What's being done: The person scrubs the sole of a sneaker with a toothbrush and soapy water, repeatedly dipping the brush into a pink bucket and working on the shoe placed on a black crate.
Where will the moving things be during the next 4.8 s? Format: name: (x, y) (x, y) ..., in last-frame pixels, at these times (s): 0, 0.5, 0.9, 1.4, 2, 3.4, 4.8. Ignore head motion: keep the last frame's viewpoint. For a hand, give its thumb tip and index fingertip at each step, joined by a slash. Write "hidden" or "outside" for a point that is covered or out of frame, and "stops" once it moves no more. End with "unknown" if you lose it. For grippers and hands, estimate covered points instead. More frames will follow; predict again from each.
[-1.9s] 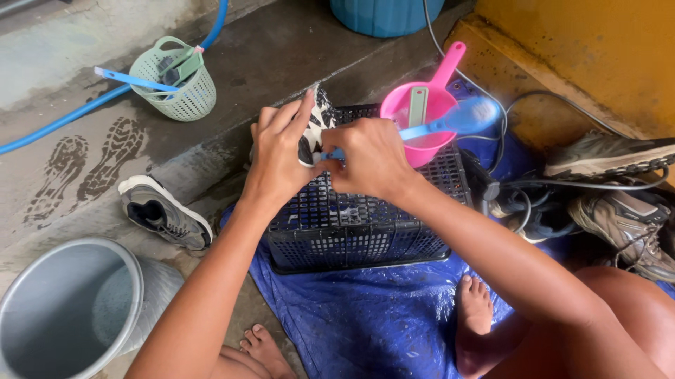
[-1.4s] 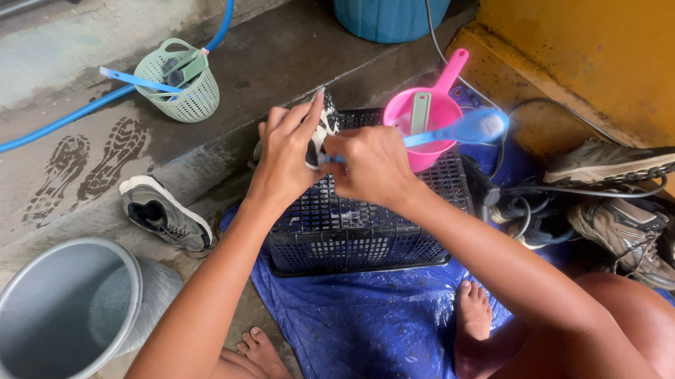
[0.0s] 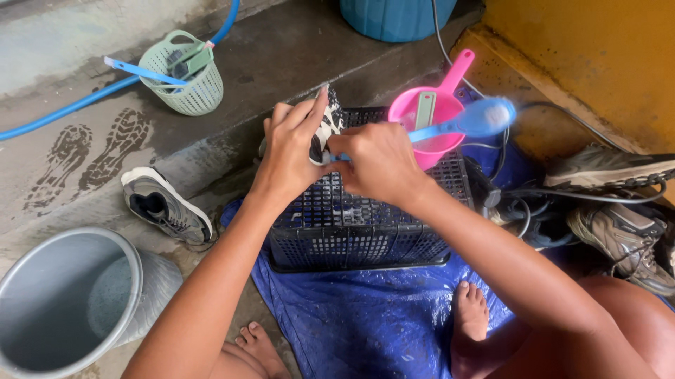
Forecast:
sneaker with black and white sole: (320, 130) (318, 132) (319, 133) (322, 133) (318, 131) (331, 152) (322, 131)
blue double-ended scrub brush: (420, 135) (416, 141) (416, 140) (414, 136) (418, 134) (433, 73) (410, 172)
left hand: (328, 172)/(325, 89) (318, 171)/(325, 93) (323, 173)/(327, 94) (322, 166)/(327, 93) (327, 167)/(323, 90) (325, 198)/(318, 141) (329, 171)/(279, 86)
right hand: (338, 164)/(344, 161) (332, 169)/(337, 168) (337, 164)/(335, 158) (334, 174)/(335, 174) (340, 163)/(344, 156) (422, 43)/(451, 24) (360, 122)/(356, 140)

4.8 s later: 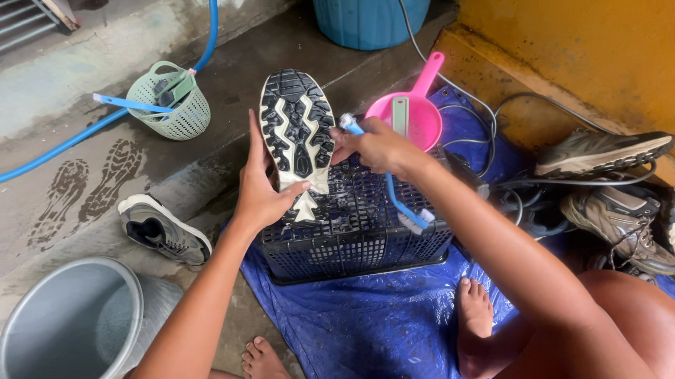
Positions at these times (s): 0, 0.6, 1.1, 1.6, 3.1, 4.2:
sneaker with black and white sole: (297, 145) (288, 160) (295, 158) (295, 166) (286, 197) (286, 196)
blue double-ended scrub brush: (388, 177) (394, 147) (442, 163) (452, 142) (378, 168) (374, 157)
left hand: (309, 183)/(251, 107) (309, 173)/(237, 102) (303, 165)/(253, 87) (298, 169)/(274, 93) (305, 164)/(296, 130) (303, 165)/(295, 130)
right hand: (333, 133)/(334, 150) (340, 121)/(356, 87) (388, 149)/(395, 137) (389, 151)/(396, 142) (325, 175)/(331, 176) (325, 176)/(330, 173)

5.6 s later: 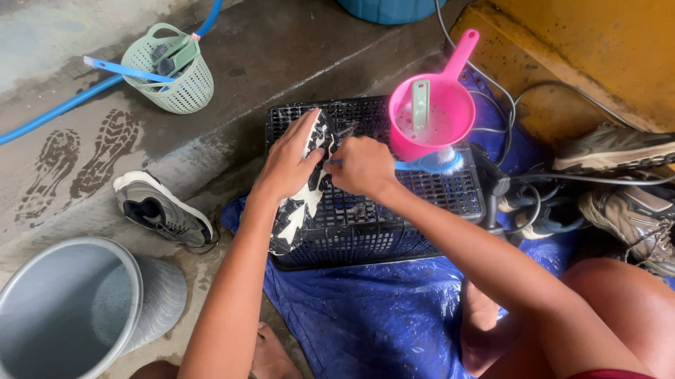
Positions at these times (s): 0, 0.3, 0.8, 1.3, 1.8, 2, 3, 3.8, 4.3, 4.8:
right hand: (336, 167)/(331, 162) (340, 162)/(338, 159) (338, 165)/(337, 164) (341, 163)/(344, 166) (337, 168)/(337, 165) (333, 183)/(335, 178) (341, 175)/(337, 172) (343, 183)/(343, 184) (331, 176)/(339, 174) (333, 177)/(338, 175)

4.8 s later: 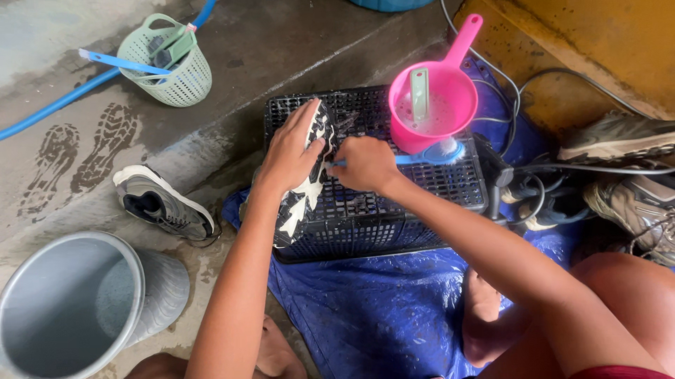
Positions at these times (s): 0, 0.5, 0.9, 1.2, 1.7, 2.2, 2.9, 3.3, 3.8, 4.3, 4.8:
blue double-ended scrub brush: (399, 160) (395, 158) (395, 154) (398, 141) (389, 135) (385, 137) (394, 143) (406, 151) (399, 134) (404, 149) (404, 163)
right hand: (333, 169)/(338, 167) (335, 170)/(344, 168) (335, 172)/(343, 166) (349, 148)/(343, 128) (352, 151)/(346, 155) (340, 156)/(339, 163) (352, 162)/(350, 158) (346, 154)/(349, 148) (349, 161)/(351, 154) (348, 165)/(355, 158) (344, 152)/(349, 148)

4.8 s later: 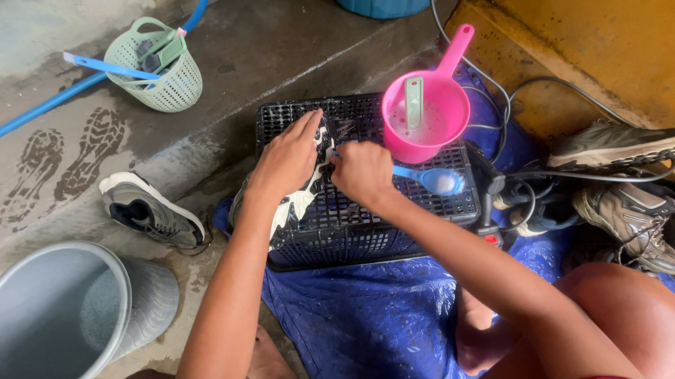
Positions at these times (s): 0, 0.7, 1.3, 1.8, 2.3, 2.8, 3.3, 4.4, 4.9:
blue double-ended scrub brush: (398, 171) (407, 159) (412, 167) (411, 171) (414, 171) (413, 170) (412, 174) stops
left hand: (312, 146)/(323, 112) (315, 151)/(329, 117) (320, 155)/(337, 123) (318, 155)/(339, 125) (322, 158)/(342, 126) (323, 158)/(342, 125) (321, 156)/(338, 124) stops

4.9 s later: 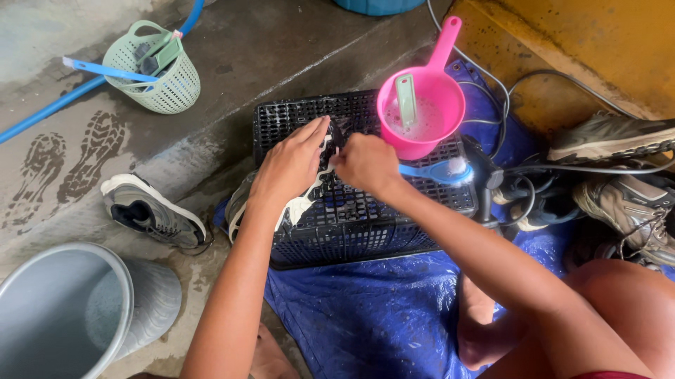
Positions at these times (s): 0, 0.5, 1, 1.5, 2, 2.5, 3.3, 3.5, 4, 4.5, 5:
blue double-ended scrub brush: (403, 169) (405, 172) (404, 166) (401, 145) (401, 144) (399, 149) (398, 163) (398, 163) (403, 153) (396, 147) (414, 131)
left hand: (312, 154)/(327, 121) (312, 154)/(327, 122) (312, 152)/(328, 121) (314, 153)/(328, 121) (313, 153)/(327, 120) (313, 153)/(327, 121) (312, 152)/(326, 120) (312, 152)/(326, 120) (311, 152)/(326, 121) (311, 151)/(324, 121) (327, 197)/(315, 97)
right hand: (335, 163)/(339, 161) (337, 163)/(343, 161) (341, 157)/(349, 159) (349, 161)/(352, 160) (342, 162)/(352, 155) (348, 170)/(351, 165) (344, 165)/(339, 160) (347, 163)/(344, 161) (355, 159)/(356, 163) (349, 165)/(349, 164) (341, 129)/(350, 129)

